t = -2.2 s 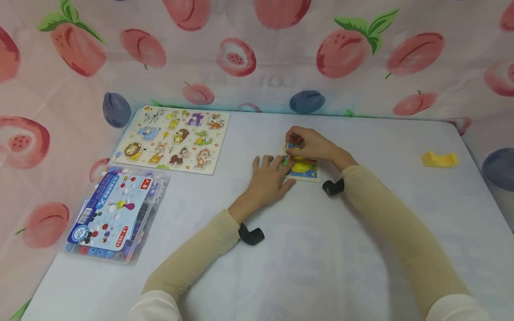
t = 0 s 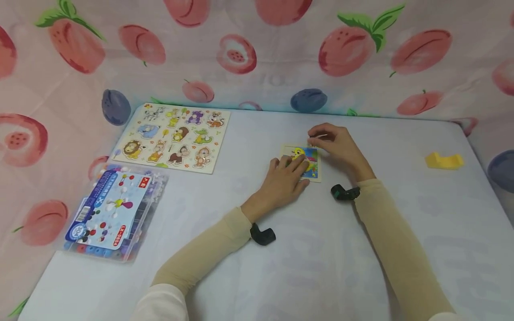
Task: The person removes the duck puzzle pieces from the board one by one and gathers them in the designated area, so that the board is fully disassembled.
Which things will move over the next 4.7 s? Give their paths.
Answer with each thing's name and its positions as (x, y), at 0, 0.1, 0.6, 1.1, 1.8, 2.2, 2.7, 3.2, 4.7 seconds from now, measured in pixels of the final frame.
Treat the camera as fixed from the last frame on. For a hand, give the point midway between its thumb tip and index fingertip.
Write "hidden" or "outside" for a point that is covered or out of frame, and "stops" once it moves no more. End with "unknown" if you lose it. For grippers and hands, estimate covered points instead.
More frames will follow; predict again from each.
blue puzzle piece with orange duck beak: (312, 141) (317, 141) (335, 146) (340, 146) stops
right hand: (310, 138) (316, 139) (334, 146) (338, 148) (337, 148) (328, 146) (309, 149) (296, 151) (295, 149)

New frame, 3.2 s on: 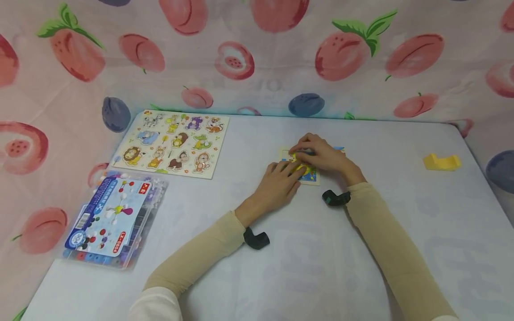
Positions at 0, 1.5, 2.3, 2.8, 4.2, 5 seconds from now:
puzzle piece with yellow duck head: (296, 156) (297, 156) (298, 156) (298, 154) (358, 151) hidden
right hand: (294, 155) (294, 152) (296, 151) (296, 149) (356, 146) (338, 140)

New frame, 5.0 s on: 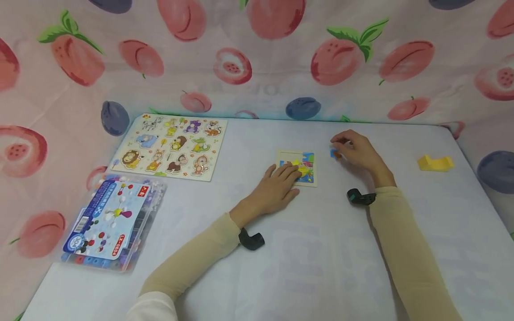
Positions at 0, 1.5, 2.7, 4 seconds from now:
blue and green corner puzzle piece: (308, 158) (309, 158) (322, 148) (373, 148)
right hand: (334, 143) (309, 158) (321, 150) (374, 142)

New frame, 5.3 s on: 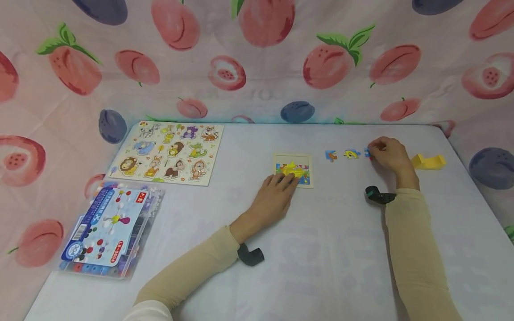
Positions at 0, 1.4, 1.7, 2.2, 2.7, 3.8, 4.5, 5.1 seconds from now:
blue and yellow duck breast puzzle piece: (281, 168) (281, 168) (281, 168) (281, 168) (281, 168) (282, 167) (283, 165) (306, 164)
right hand: (370, 146) (294, 157) (285, 161) (281, 163) (282, 163) (282, 162) (283, 161) (304, 160)

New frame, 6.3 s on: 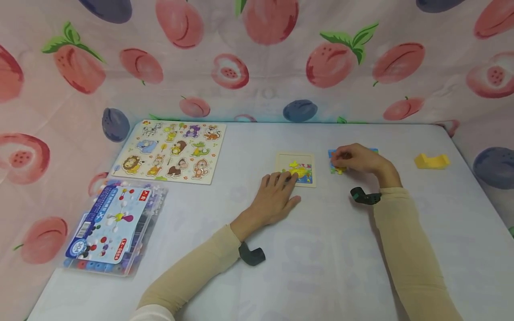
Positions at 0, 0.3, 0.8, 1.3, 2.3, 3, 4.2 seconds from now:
yellow duck body puzzle piece: (296, 167) (296, 167) (296, 167) (296, 167) (297, 166) (309, 160) (355, 167)
right hand: (333, 163) (333, 164) (312, 160) (298, 163) (298, 161) (311, 151) (355, 158)

